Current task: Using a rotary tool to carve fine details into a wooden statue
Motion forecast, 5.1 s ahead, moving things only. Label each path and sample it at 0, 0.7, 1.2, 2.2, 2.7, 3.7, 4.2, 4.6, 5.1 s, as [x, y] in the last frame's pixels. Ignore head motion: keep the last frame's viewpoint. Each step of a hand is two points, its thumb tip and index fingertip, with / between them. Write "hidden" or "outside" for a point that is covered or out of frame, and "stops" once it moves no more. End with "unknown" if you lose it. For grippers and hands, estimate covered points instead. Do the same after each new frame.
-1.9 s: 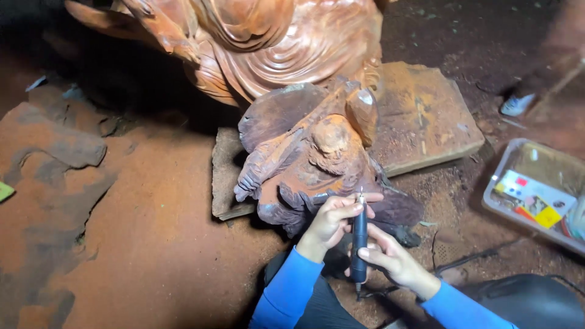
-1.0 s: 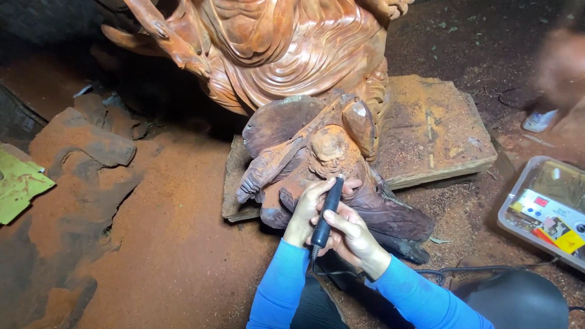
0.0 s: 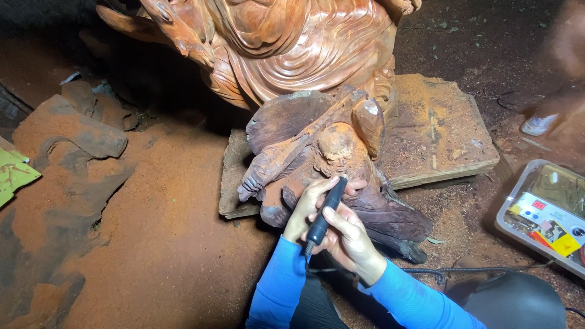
black corded rotary carving tool: [326, 212] [369, 220] [372, 229] [374, 221] [371, 194] [369, 195] [347, 211] [335, 203] [342, 222]
left hand: [335, 176]/[353, 195] [349, 199]/[362, 197] [367, 209]/[375, 204] [363, 202]/[373, 196] [356, 182]/[366, 184] [354, 181]/[365, 181] [338, 193]/[345, 197] [327, 183]/[337, 186] [329, 197]/[353, 193]
right hand: [325, 211]/[319, 206] [374, 233]/[364, 206] [372, 246]/[377, 211] [374, 235]/[377, 205] [372, 208]/[367, 180] [370, 207]/[368, 179] [346, 231]/[350, 193] [333, 223]/[338, 184] [339, 238]/[338, 202]

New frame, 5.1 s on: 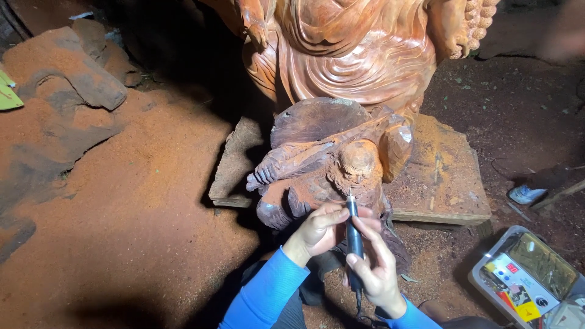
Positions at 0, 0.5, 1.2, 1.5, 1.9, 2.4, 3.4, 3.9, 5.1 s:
black corded rotary carving tool: [355, 241] [368, 244] [356, 229] [355, 228] [356, 229] [356, 229] [357, 230] [379, 250] [381, 229]
left hand: [348, 213]/[370, 215] [357, 211]/[373, 212] [346, 193]/[364, 200] [346, 193]/[364, 199] [346, 193]/[365, 199] [346, 193]/[365, 200] [347, 194]/[365, 200] [366, 217]/[380, 214] [368, 194]/[383, 190]
right hand: [349, 256]/[354, 219] [350, 246]/[362, 224] [343, 224]/[348, 207] [343, 224]/[348, 207] [343, 225]/[348, 207] [344, 225]/[349, 208] [345, 225]/[350, 208] [365, 257]/[374, 228] [367, 221]/[379, 199]

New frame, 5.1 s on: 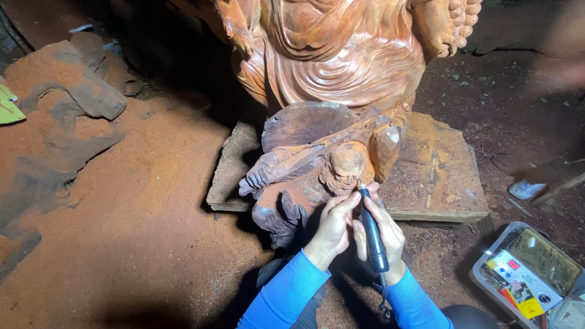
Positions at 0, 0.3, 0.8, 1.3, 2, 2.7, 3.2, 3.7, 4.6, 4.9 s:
black corded rotary carving tool: [373, 230] [371, 234] [368, 257] [395, 241] [391, 233] [388, 210] [388, 210] [387, 206] [368, 238] [349, 229]
left hand: [359, 195]/[374, 191] [357, 199]/[373, 194] [369, 229]/[380, 234] [383, 225]/[394, 225] [383, 220]/[392, 213] [371, 200]/[379, 201] [376, 195]/[383, 195] [377, 192]/[384, 194] [368, 222]/[375, 215] [346, 210]/[360, 210]
right hand: [358, 222]/[369, 200] [356, 228]/[366, 205] [376, 268]/[369, 241] [389, 249]/[389, 229] [386, 243]/[394, 221] [385, 215]/[382, 196] [384, 213]/[382, 195] [385, 212]/[384, 194] [364, 256]/[376, 220] [342, 249]/[357, 213]

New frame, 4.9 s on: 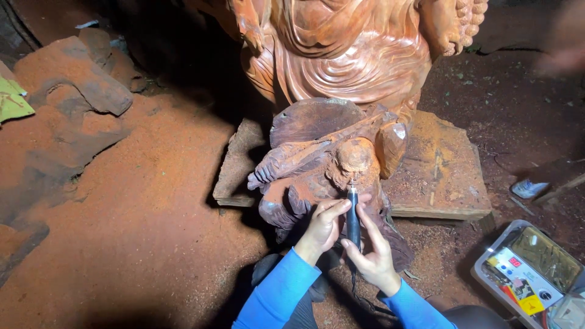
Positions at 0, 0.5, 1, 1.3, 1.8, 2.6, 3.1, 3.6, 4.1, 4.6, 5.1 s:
black corded rotary carving tool: [353, 222] [349, 220] [355, 221] [354, 218] [358, 223] [361, 248] [457, 230] [409, 267] [370, 241] [365, 221] [362, 215]
left hand: [350, 203]/[363, 204] [347, 197]/[363, 199] [353, 203]/[366, 204] [351, 201]/[365, 198] [360, 206]/[369, 204] [355, 214]/[368, 215] [429, 192]/[443, 190] [393, 215]/[408, 215] [370, 184]/[365, 199] [368, 165]/[360, 175] [361, 166]/[359, 176]
right hand: [345, 241]/[360, 207] [340, 237]/[357, 204] [345, 238]/[361, 210] [345, 236]/[358, 207] [347, 235]/[367, 211] [368, 258]/[357, 228] [441, 241]/[448, 203] [390, 250]/[393, 225] [351, 218]/[356, 200] [347, 201]/[351, 185] [344, 195]/[347, 178]

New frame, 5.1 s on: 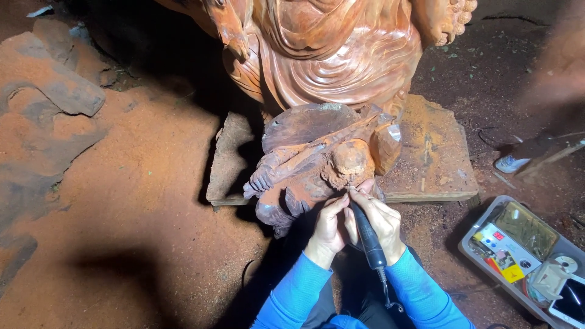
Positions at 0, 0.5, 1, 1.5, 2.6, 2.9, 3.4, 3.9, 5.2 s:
black corded rotary carving tool: [366, 231] [374, 239] [379, 233] [380, 230] [386, 232] [386, 236] [395, 229] [395, 269] [353, 233]
left hand: [362, 181]/[361, 193] [370, 187]/[367, 194] [367, 185]/[370, 190] [363, 187]/[375, 178] [367, 191]/[375, 189] [371, 192]/[376, 190] [369, 192]/[377, 190] [387, 228]/[393, 236] [352, 191]/[352, 201]
right hand: [345, 209]/[348, 191] [353, 217]/[356, 199] [356, 211]/[358, 193] [358, 209]/[359, 192] [361, 212]/[362, 194] [362, 215]/[364, 197] [368, 211]/[368, 194] [374, 256]/[384, 230] [341, 224]/[343, 210]

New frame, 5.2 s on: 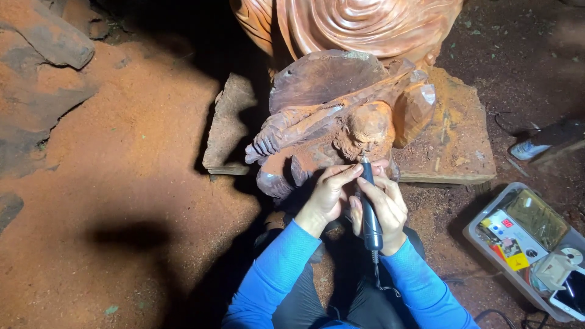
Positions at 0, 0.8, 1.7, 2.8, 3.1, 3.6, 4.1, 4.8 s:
black corded rotary carving tool: [370, 206] [367, 208] [377, 217] [405, 206] [406, 221] [389, 208] [389, 230] [370, 218]
left hand: [375, 157]/[374, 168] [375, 157]/[374, 169] [379, 172]/[380, 179] [395, 166]/[400, 165] [390, 177]/[402, 179] [379, 166]/[382, 172] [380, 197]/[396, 196] [364, 184]/[377, 188]
right hand: [355, 197]/[359, 180] [353, 196]/[355, 180] [359, 209]/[366, 189] [387, 207]/[396, 177] [390, 223]/[394, 192] [371, 206]/[379, 179] [373, 235]/[381, 205] [383, 238]/[382, 218]

